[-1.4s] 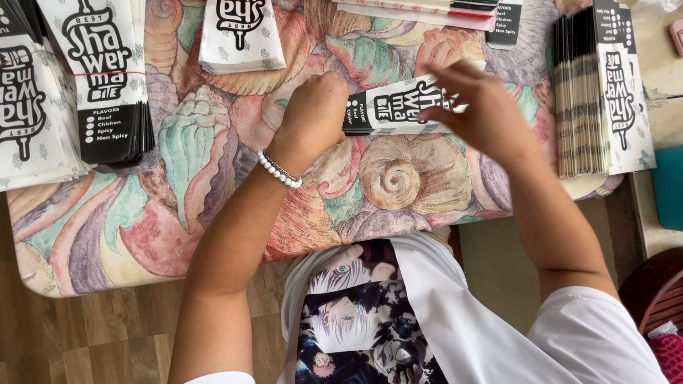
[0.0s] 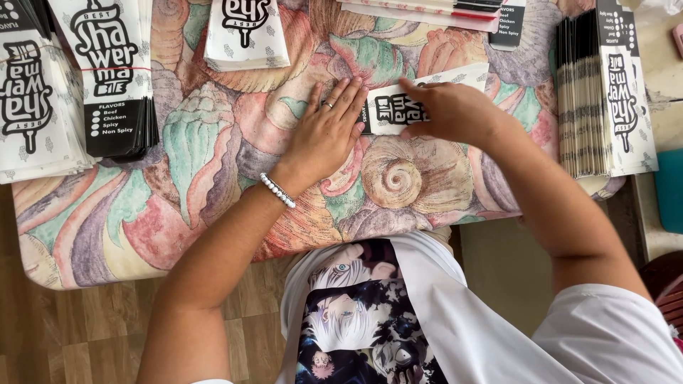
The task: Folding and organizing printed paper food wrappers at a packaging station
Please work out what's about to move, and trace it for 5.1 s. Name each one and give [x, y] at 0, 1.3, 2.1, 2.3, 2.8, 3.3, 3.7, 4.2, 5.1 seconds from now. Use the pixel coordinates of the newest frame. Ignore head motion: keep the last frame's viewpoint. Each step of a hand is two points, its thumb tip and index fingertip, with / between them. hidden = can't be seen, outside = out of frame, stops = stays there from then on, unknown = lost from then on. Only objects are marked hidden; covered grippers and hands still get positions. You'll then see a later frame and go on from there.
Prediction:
stack of folded shawarma wrappers: [406, 108] [415, 104] [407, 108] [403, 107] [395, 107] [408, 101] [396, 97] [399, 103] [410, 106]
left hand: [362, 125]/[367, 89] [360, 128]/[366, 92] [363, 125]/[360, 86] [365, 126]/[361, 87] [389, 117]/[379, 68] [318, 133]/[300, 97] [321, 157]/[303, 120] [400, 190]/[373, 132] [375, 140]/[370, 98]
right hand: [401, 143]/[403, 93] [377, 127]/[375, 83] [448, 143]/[440, 68] [451, 139]/[435, 68] [448, 137]/[435, 69] [455, 136]/[446, 63] [447, 142]/[443, 65] stops

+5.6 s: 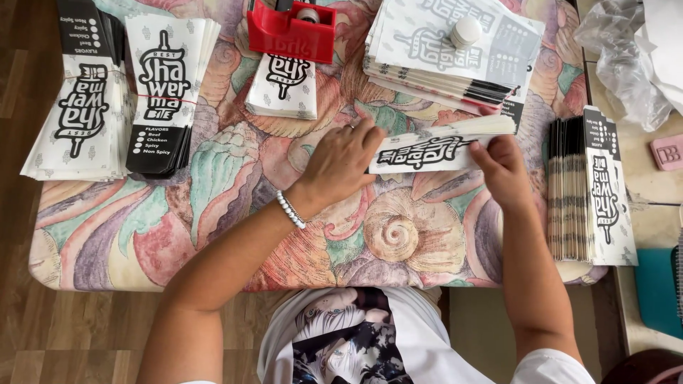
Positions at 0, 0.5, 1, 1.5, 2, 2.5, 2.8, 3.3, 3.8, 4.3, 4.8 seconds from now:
stack of folded shawarma wrappers: [429, 148] [418, 138] [415, 142] [422, 137] [335, 119] [310, 129] [328, 139] [375, 121] [377, 119] [330, 18] [294, 44]
red tape dispenser: [291, 30] [291, 30] [291, 30] [291, 30] [291, 30] [291, 30] [291, 30] [299, 32] outside [289, 194] [280, 198]
left hand: [373, 175]/[380, 138] [361, 162]/[354, 140] [357, 163]/[358, 133] [345, 133]/[327, 115] [325, 94]/[343, 39] [322, 109]/[333, 86] [325, 135]/[334, 116] [288, 53]/outside [279, 28]/outside [277, 209]/[283, 173] [270, 116]/[258, 103]
right hand: [474, 147]/[484, 114] [453, 152]/[463, 120] [457, 145]/[464, 124] [478, 148]/[491, 130] [376, 210]/[372, 200] [324, 146]/[316, 129] [339, 147]/[332, 133] [384, 123]/[377, 116] [388, 123]/[379, 116] [341, 30]/[342, 23] [311, 48]/[310, 49]

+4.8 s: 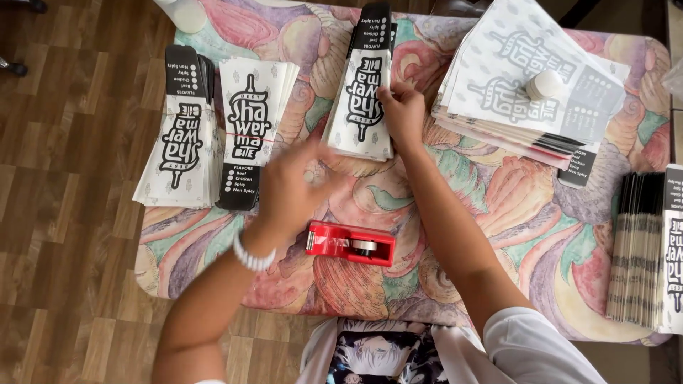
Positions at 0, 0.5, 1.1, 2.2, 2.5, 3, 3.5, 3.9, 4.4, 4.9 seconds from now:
stack of folded shawarma wrappers: [365, 85] [366, 89] [384, 71] [390, 76] [389, 74] [388, 68] [382, 65] [377, 71] [375, 77] [364, 89]
left hand: [354, 179]/[341, 162] [372, 94]/[335, 72] [377, 74]/[374, 57] [360, 98]/[334, 28] [342, 47]/[367, 46] [349, 94]/[358, 55] [388, 90]/[349, 44] [378, 73]/[355, 45] [376, 71]/[346, 32] [349, 65]/[335, 33]
right hand: [381, 90]/[380, 89] [378, 89]/[387, 78] [389, 77]/[403, 56] [400, 109]/[393, 54] [436, 74]/[406, 52] [424, 90]/[397, 51] [396, 97]/[411, 62] [395, 85]/[409, 53] [390, 85]/[390, 56] [375, 94]/[369, 69]

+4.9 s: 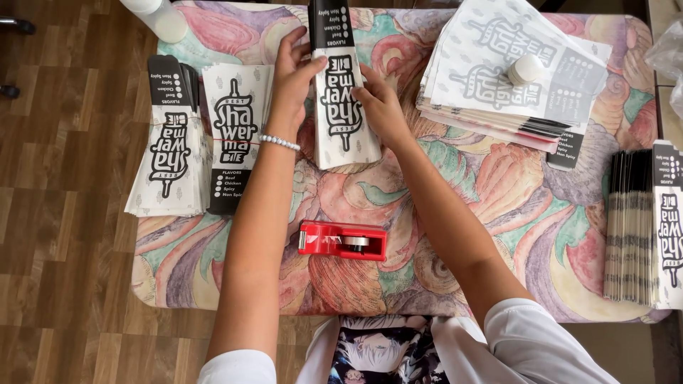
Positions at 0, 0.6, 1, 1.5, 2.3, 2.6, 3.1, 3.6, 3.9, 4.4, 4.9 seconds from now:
stack of folded shawarma wrappers: [340, 83] [346, 91] [349, 97] [344, 99] [349, 98] [352, 101] [343, 99] stops
red tape dispenser: [343, 241] [343, 241] [343, 241] [343, 241] [343, 241] [343, 241] [350, 240] [355, 243] [434, 227] [455, 85] [341, 60]
left hand: [328, 60]/[312, 30] [376, 59]/[308, 15] [359, 70]/[312, 14] [374, 68]/[311, 20] [370, 94]/[330, 50] [375, 104]/[334, 53] [377, 104]/[338, 66] [386, 99]/[323, 68] [383, 108]/[328, 81] [378, 115]/[330, 88] [380, 110]/[332, 94]
right hand: [357, 88]/[349, 63] [359, 89]/[359, 93] [358, 102]/[379, 69] [338, 160]/[369, 94] [371, 157]/[385, 93] [381, 186]/[383, 111] [367, 268]/[369, 206] [383, 263]/[384, 227] [449, 257]/[461, 217] [457, 126]/[490, 89] [357, 90]/[371, 52]

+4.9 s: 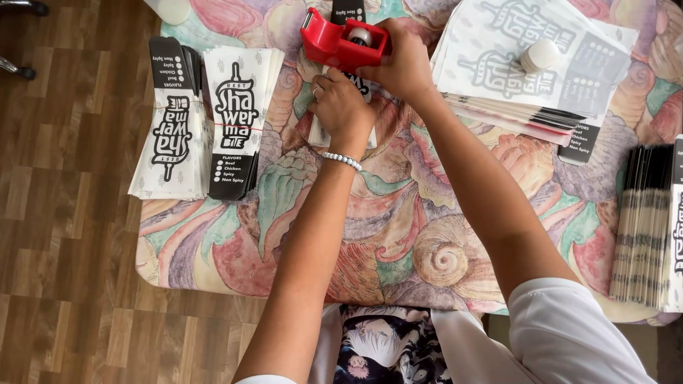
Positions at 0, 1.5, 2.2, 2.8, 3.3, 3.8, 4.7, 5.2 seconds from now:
red tape dispenser: [345, 43] [349, 52] [349, 56] [345, 54] [348, 66] [353, 86] stops
left hand: [383, 97]/[334, 78] [385, 107]/[337, 85] [367, 100]/[323, 82] [363, 109]/[317, 85] [360, 102]/[335, 86] [326, 96]/[319, 99] [444, 227]/[460, 192] [440, 225]/[455, 191]
right hand: [360, 74]/[375, 35] [370, 84]/[366, 40] [371, 86]/[367, 35] [372, 86]/[377, 54] unknown

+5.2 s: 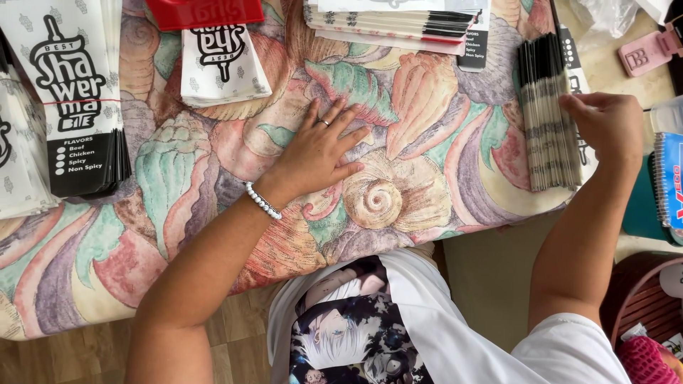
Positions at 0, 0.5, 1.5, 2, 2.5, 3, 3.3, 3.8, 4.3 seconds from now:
small bunch of printed paper wrappers: [572, 101] [464, 92] [381, 114] [383, 101] [371, 107] [346, 106] [354, 118] [360, 114] [371, 118]
single printed paper wrapper: hidden hidden hidden hidden [387, 111] [431, 86] [462, 76] [497, 38] hidden
left hand: [363, 168]/[368, 128] [333, 122]/[319, 71] [303, 109]/[305, 98] [301, 114]/[297, 99] [300, 114]/[294, 102] [299, 116]/[294, 96] [303, 142]/[303, 136] [310, 119]/[311, 118] [340, 137]/[331, 90]
right hand: [565, 97]/[572, 101] [479, 98]/[497, 89] [427, 94]/[436, 64] [430, 83]/[436, 66] [435, 79]/[441, 67] [489, 60]/[495, 50] [521, 54]/[532, 33] [533, 42]/[540, 18] [466, 133]/[452, 88]

